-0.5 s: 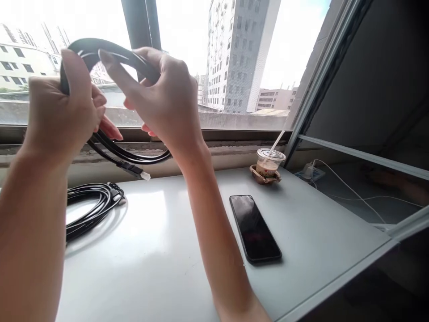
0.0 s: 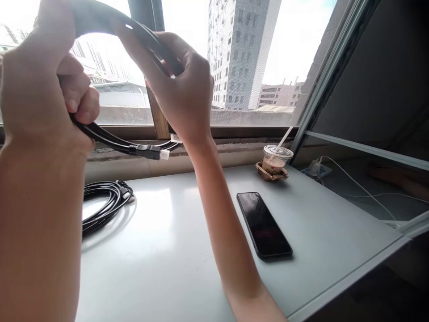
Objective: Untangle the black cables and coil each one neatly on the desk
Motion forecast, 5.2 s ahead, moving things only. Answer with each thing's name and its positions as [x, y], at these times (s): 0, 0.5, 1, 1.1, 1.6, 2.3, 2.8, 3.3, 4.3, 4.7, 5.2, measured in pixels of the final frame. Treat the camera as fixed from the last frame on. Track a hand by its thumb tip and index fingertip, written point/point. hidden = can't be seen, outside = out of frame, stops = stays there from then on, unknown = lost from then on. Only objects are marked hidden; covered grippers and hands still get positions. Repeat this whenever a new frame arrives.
small coiled black cable: [117, 76] [135, 101] [143, 140] [135, 133] [163, 172] [158, 193] [159, 194] [163, 191] [167, 190] stops
right hand: [126, 30]/[132, 46] [170, 102]/[164, 62] [155, 137]/[153, 123] [141, 129]/[142, 111] [167, 147]/[167, 153] [180, 167]/[180, 167] [181, 165]/[181, 164] unknown

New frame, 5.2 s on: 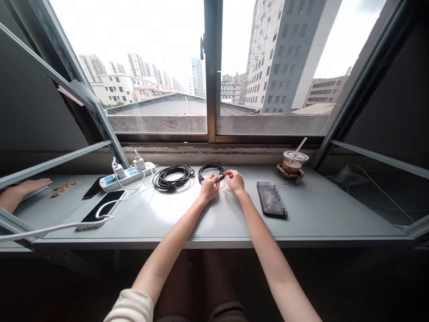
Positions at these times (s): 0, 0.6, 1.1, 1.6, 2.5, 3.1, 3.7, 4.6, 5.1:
left hand: [217, 183]/[220, 185] [217, 183]/[219, 183] [216, 183]/[219, 183] [219, 184]/[222, 184] [217, 186]/[221, 186] [215, 186]/[219, 185] [218, 185]/[217, 182] [212, 182]/[215, 181] [187, 174]/[184, 173]
right hand: [226, 175]/[225, 175] [218, 179]/[212, 175] [217, 179]/[212, 178] [217, 180]/[213, 178] [217, 181]/[210, 179] [214, 183]/[210, 183] [213, 181]/[214, 182] [218, 177]/[215, 179] [205, 180]/[201, 184]

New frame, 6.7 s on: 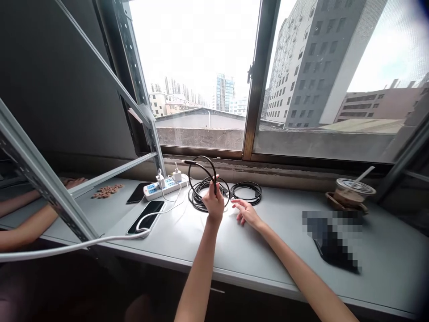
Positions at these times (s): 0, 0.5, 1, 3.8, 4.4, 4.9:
black HDMI cable: [202, 179] [225, 197] [218, 217] [213, 216] [214, 222] [233, 235]
left hand: [216, 185]/[216, 177] [236, 213]/[242, 202] [182, 257]/[186, 266] unknown
right hand: [236, 204]/[231, 203] [240, 199]/[233, 205] [232, 210]/[234, 205] [231, 209]/[235, 209] [233, 213]/[230, 206] [237, 207]/[229, 198]

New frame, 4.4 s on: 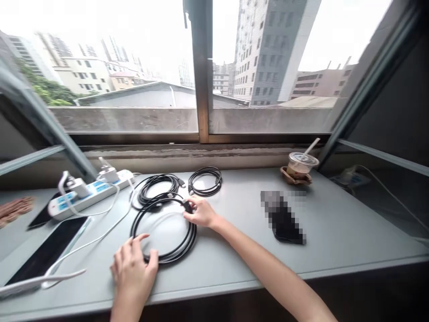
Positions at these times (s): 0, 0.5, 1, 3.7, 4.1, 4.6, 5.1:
black HDMI cable: [163, 231] [177, 251] [180, 178] [258, 171] [251, 169] [250, 169] [234, 165]
left hand: [147, 246]/[145, 236] [146, 259]/[157, 243] [147, 254]/[148, 234] unknown
right hand: [184, 216]/[182, 207] [178, 217]/[173, 202] [177, 145]/[186, 126] [274, 132]/[270, 123] [265, 134]/[263, 126] [261, 138]/[256, 126] [228, 144]/[232, 128]

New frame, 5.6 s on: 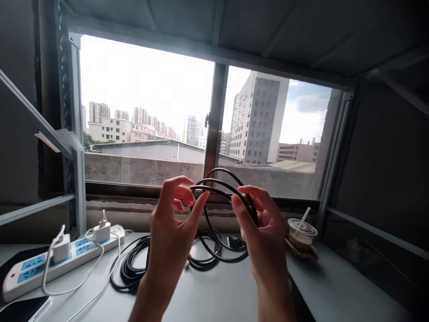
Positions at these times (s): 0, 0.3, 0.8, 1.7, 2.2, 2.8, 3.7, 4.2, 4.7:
black HDMI cable: [227, 213] [217, 214] [216, 222] [195, 219] [198, 240] [214, 231] [219, 196] [193, 241] [237, 210]
left hand: [207, 196]/[195, 186] [197, 203]/[204, 200] [170, 193]/[174, 190] [166, 190]/[153, 207] [189, 191]/[177, 204] [213, 202]/[202, 199] [194, 189]/[196, 203] [181, 195]/[181, 205] [213, 194]/[209, 212]
right hand: [234, 198]/[236, 193] [235, 194]/[233, 193] [272, 188]/[264, 179] [265, 186]/[260, 180] [228, 199]/[213, 216] [214, 208]/[212, 206] [232, 193]/[234, 184] [197, 216]/[191, 201] [255, 203]/[263, 185]

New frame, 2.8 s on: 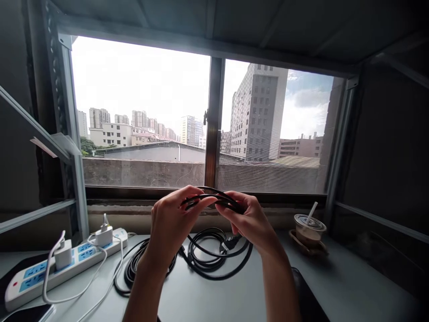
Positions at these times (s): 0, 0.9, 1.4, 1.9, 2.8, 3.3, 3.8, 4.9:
black HDMI cable: [216, 231] [220, 194] [194, 243] [240, 208] [240, 213] [224, 198] [211, 200] [218, 232]
left hand: [214, 200]/[202, 197] [194, 187]/[196, 202] [180, 194]/[181, 205] [213, 192]/[210, 210] [218, 219]/[224, 249] [214, 204]/[221, 212] [196, 190]/[192, 180] [212, 207]/[200, 207]
right hand: [215, 206]/[213, 205] [234, 190]/[235, 181] [197, 215]/[191, 200] [259, 198]/[267, 178] [254, 222]/[272, 206] [243, 197]/[246, 184] [229, 189]/[230, 182] [228, 217]/[237, 230]

